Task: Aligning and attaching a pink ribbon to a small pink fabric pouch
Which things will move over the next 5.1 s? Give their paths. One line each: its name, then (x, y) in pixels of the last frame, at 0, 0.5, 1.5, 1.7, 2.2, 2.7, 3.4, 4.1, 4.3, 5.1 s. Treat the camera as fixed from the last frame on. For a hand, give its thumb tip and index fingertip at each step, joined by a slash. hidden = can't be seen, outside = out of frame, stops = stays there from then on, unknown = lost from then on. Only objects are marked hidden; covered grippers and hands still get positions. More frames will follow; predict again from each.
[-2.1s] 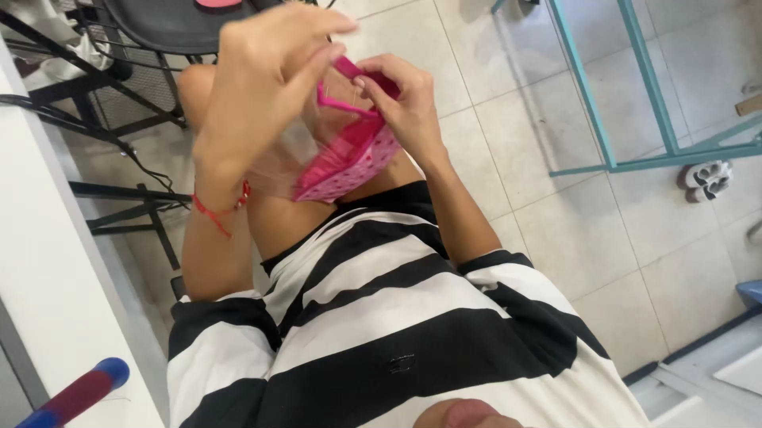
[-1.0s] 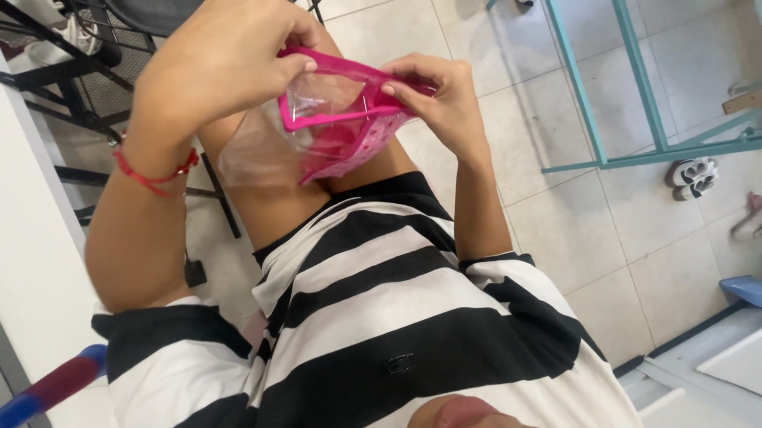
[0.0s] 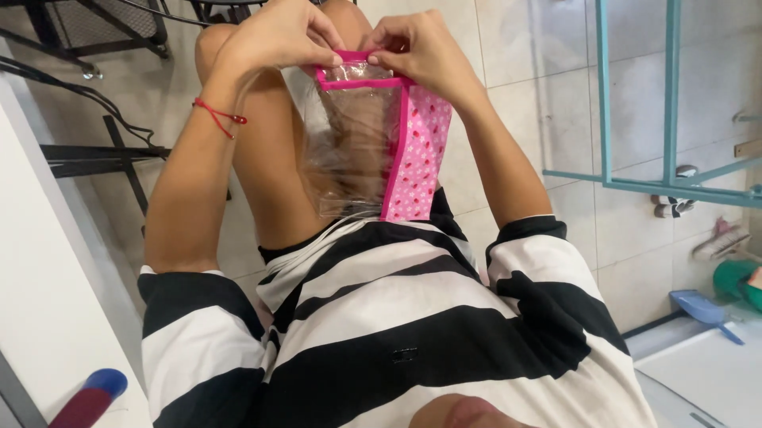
pink floral and clear pouch with pink ribbon trim: (375, 137) (374, 130) (374, 134) (377, 135) (375, 129) (380, 130) (394, 136) (400, 151) (399, 146) (408, 144)
left hand: (336, 64)/(345, 61) (340, 73)/(342, 66) (348, 65)/(350, 60) (336, 65)/(342, 51) (321, 45)/(330, 52) (315, 55)/(321, 38) (332, 56)/(328, 53) (348, 66)/(338, 66) (345, 61)/(335, 70) (372, 5)/outside
right hand: (367, 60)/(363, 55) (371, 67)/(370, 60) (375, 62)/(374, 63) (363, 45)/(373, 62) (351, 53)/(352, 60) (343, 68)/(341, 57) (349, 51)/(340, 38) (360, 61)/(371, 51) (364, 59)/(369, 48) (362, 55)/(358, 42)

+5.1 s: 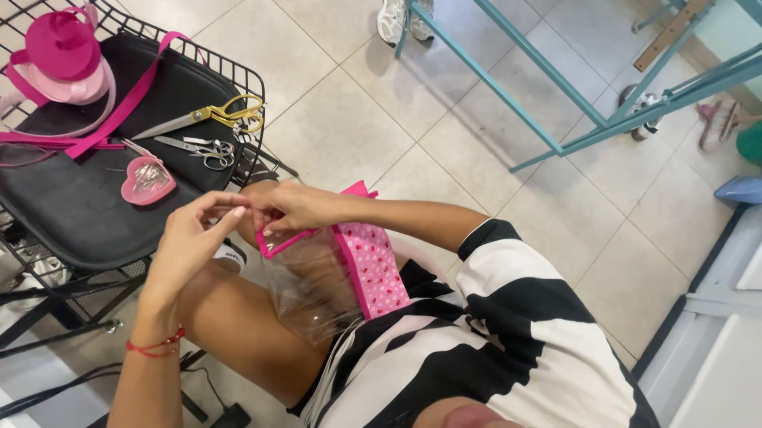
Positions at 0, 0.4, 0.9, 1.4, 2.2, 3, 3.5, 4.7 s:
pink floral and clear pouch with pink ribbon trim: (336, 269) (324, 249) (307, 245) (328, 243) (322, 246) (321, 233) (324, 236) (325, 241)
left hand: (244, 210)/(247, 199) (393, 248)/(402, 231) unknown
right hand: (263, 236)/(255, 230) (252, 230)/(246, 225) (240, 226)/(236, 221) (245, 218)/(254, 212) (253, 217)/(253, 212) (255, 192)/(254, 193) (257, 200)/(253, 197) (262, 204)/(258, 191)

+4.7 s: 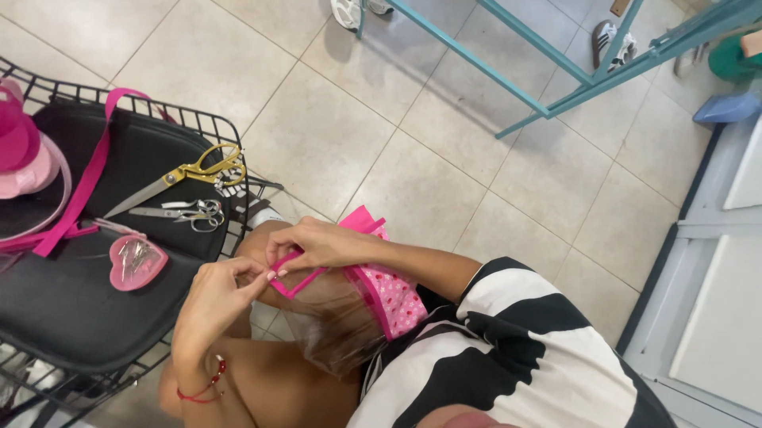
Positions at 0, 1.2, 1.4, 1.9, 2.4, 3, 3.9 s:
pink floral and clear pouch with pink ribbon trim: (352, 297) (318, 314) (315, 314) (313, 312) (318, 312) (315, 303) (319, 305)
left hand: (271, 275)/(271, 278) (270, 301)/(272, 296) (270, 302)/(270, 299) (270, 309)/(272, 306) (258, 306)/(264, 306) (256, 304)/(261, 314) (257, 298)/(260, 304)
right hand: (278, 277)/(270, 263) (262, 295)/(263, 293) (264, 295)/(266, 296) (265, 306)/(265, 302) (281, 297)/(287, 296) (285, 282)/(292, 286) (290, 275)/(294, 269)

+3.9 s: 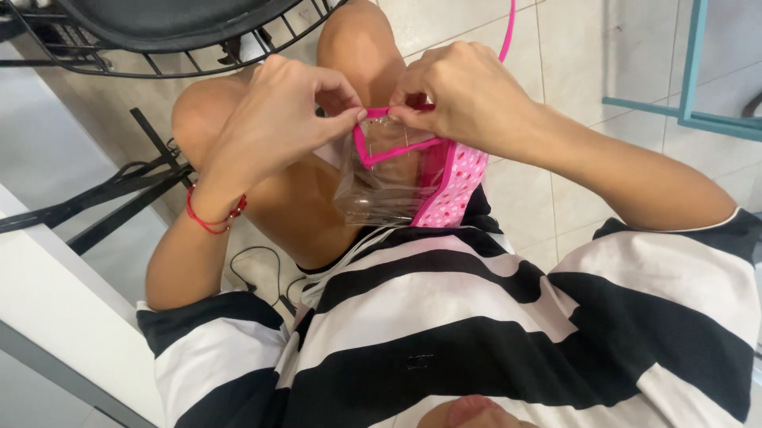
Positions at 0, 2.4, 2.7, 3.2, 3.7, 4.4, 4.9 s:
pink floral and clear pouch with pink ribbon trim: (412, 170) (397, 160) (398, 169) (399, 167) (421, 178) (433, 169) (420, 171)
left hand: (358, 113)/(355, 123) (348, 104)/(349, 110) (348, 102)/(348, 112) (345, 95)/(349, 108) (358, 97)/(353, 99) (355, 93)/(352, 83) (352, 102)/(353, 95)

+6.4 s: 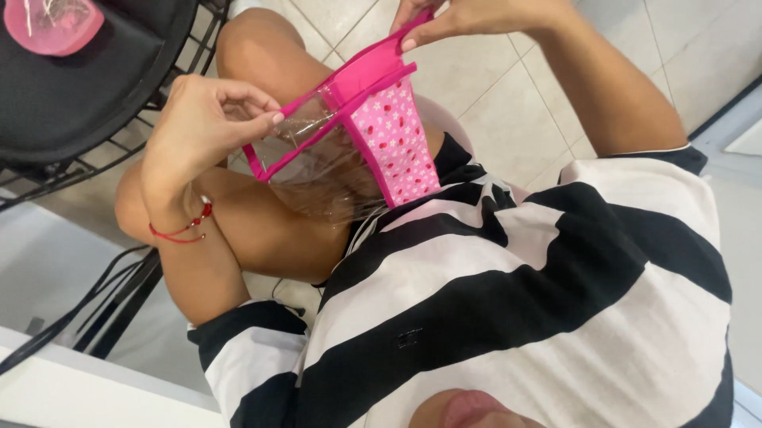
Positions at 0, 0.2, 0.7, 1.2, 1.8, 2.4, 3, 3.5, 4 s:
pink floral and clear pouch with pink ribbon trim: (348, 140) (347, 145) (342, 155) (344, 155) (348, 154) (349, 156) (346, 157) (338, 163) (333, 161)
left hand: (280, 119)/(281, 121) (279, 118)/(283, 121) (285, 111)/(286, 120) (291, 116)/(290, 126) (299, 112)/(298, 127) (298, 118)/(303, 124) (290, 107)/(304, 114) (302, 108)/(304, 112) (293, 106)/(297, 113)
right hand: (403, 49)/(393, 41) (383, 60)/(372, 56) (311, 104)/(298, 102) (308, 104)/(310, 105) (321, 104)/(321, 109) (325, 105)/(326, 111) outside/(246, 6) unknown

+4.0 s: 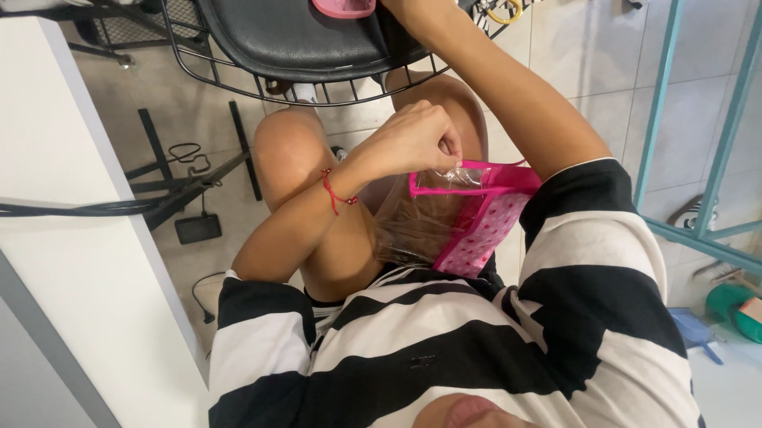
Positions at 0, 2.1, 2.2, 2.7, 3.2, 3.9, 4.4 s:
pink floral and clear pouch with pink ribbon trim: (452, 214) (468, 218) (463, 218) stops
right hand: (475, 42)/(478, 39) (471, 119)/(470, 118) (470, 143)/(473, 141) (482, 170)/(483, 170) (482, 171)/(489, 174) (479, 173)/(485, 184) (474, 171)/(483, 183)

